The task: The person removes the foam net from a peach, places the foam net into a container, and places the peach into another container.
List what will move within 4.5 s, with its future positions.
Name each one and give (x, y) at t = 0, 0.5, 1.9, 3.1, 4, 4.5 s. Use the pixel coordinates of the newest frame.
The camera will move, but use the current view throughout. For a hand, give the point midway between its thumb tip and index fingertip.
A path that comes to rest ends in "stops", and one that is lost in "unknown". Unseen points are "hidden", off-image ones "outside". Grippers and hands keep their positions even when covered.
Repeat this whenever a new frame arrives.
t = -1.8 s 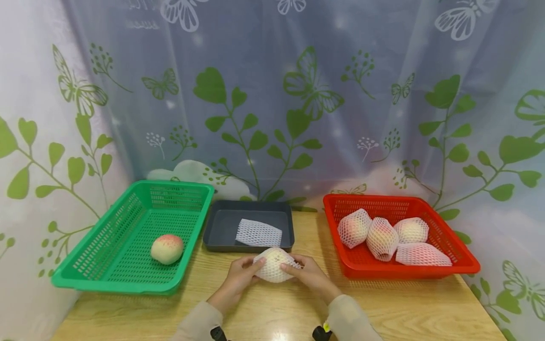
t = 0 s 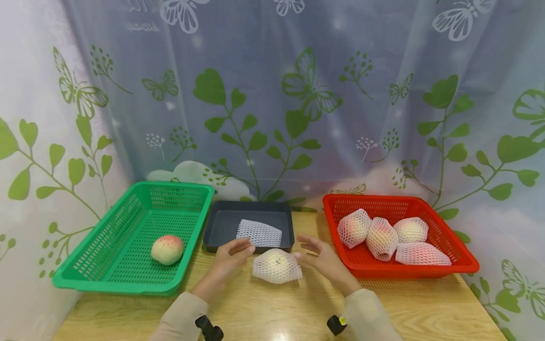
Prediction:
left hand: (252, 240) (241, 233) (246, 237) (268, 253) (267, 250) (257, 245)
right hand: (295, 241) (308, 236) (303, 241) (279, 255) (278, 255) (285, 249)

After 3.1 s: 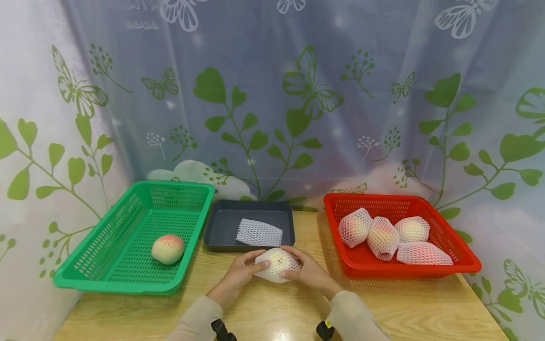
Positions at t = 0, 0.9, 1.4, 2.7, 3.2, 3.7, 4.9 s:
pale yellow peach: (277, 264) (278, 263) (284, 258) (278, 261) (272, 260) (264, 255) (216, 243)
white foam net: (278, 265) (278, 263) (284, 258) (282, 262) (278, 261) (279, 256) (276, 223)
left hand: (269, 253) (268, 250) (258, 244) (268, 254) (265, 253) (258, 249) (215, 236)
right hand: (280, 255) (279, 254) (286, 249) (288, 253) (289, 251) (290, 244) (290, 218)

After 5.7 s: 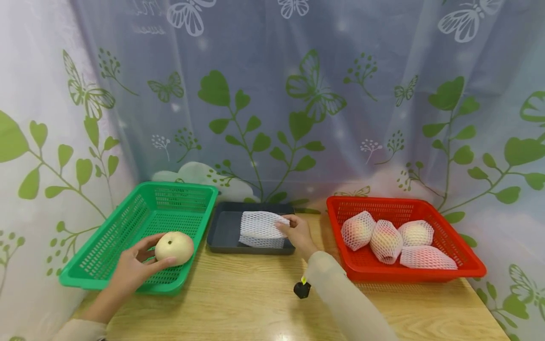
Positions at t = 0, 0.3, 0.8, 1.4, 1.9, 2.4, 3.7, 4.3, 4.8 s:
pale yellow peach: (175, 249) (167, 254) (168, 264) stops
white foam net: (264, 225) (261, 231) (260, 236) stops
left hand: (177, 242) (171, 245) (173, 254) (173, 261) (172, 257) (171, 253) (195, 233) (226, 233) (255, 235)
right hand: (278, 219) (274, 224) (273, 231) (276, 231) (275, 233) (274, 229) (299, 216) (327, 215) (353, 219)

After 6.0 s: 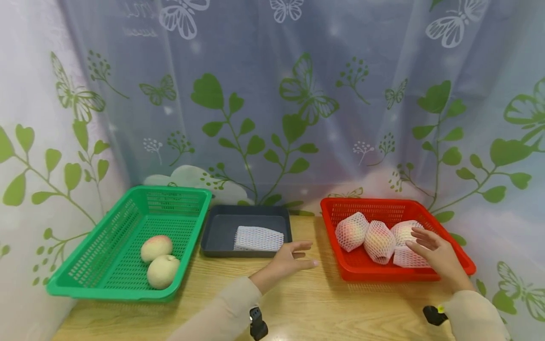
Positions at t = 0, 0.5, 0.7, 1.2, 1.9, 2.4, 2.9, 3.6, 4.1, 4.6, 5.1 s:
red peach in foam net: (416, 258) (416, 258) (416, 258) (414, 255) (412, 256) (411, 257) (409, 256) (412, 252) (417, 249) (414, 238) (390, 230)
left hand: (313, 248) (329, 252) (333, 252) stops
right hand: (402, 231) (410, 236) (409, 238) (406, 244) (405, 247) (403, 249) (399, 251) (403, 245) (407, 240) (406, 230) (386, 220)

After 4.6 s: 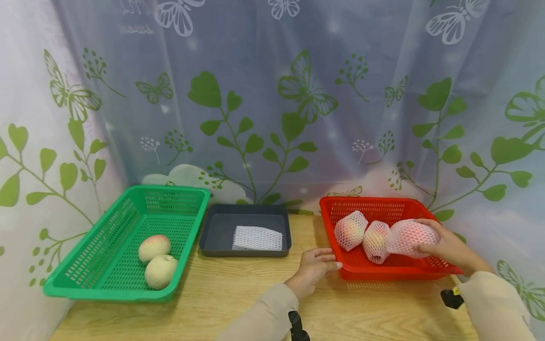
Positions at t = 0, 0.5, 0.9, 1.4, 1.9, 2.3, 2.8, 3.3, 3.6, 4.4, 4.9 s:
red peach in foam net: (413, 238) (389, 229) (365, 230) (338, 236) (310, 249) (293, 256) (275, 267) (268, 270) (268, 268) (272, 271) (272, 271)
left hand: (335, 253) (335, 253) (330, 245) (315, 233) (299, 240) (282, 247) (266, 257) (258, 259) stops
right hand: (406, 229) (385, 220) (364, 222) (337, 229) (311, 240) (295, 248) (279, 256) (270, 257) (272, 255) (277, 256) (279, 255)

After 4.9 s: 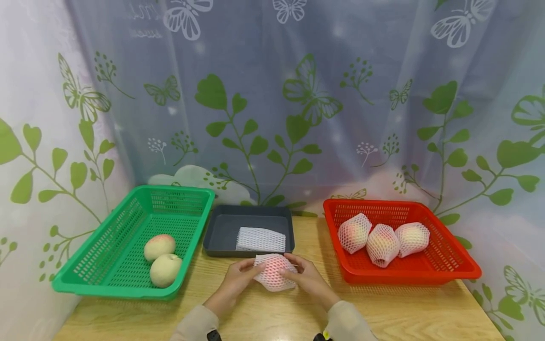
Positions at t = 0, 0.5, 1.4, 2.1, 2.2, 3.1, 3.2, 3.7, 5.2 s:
left hand: (262, 257) (256, 250) (240, 236) (237, 235) (238, 236) (263, 254) (264, 254) (267, 258) (268, 251)
right hand: (282, 256) (288, 251) (307, 241) (306, 243) (305, 244) (283, 257) (282, 258) (277, 260) (282, 255)

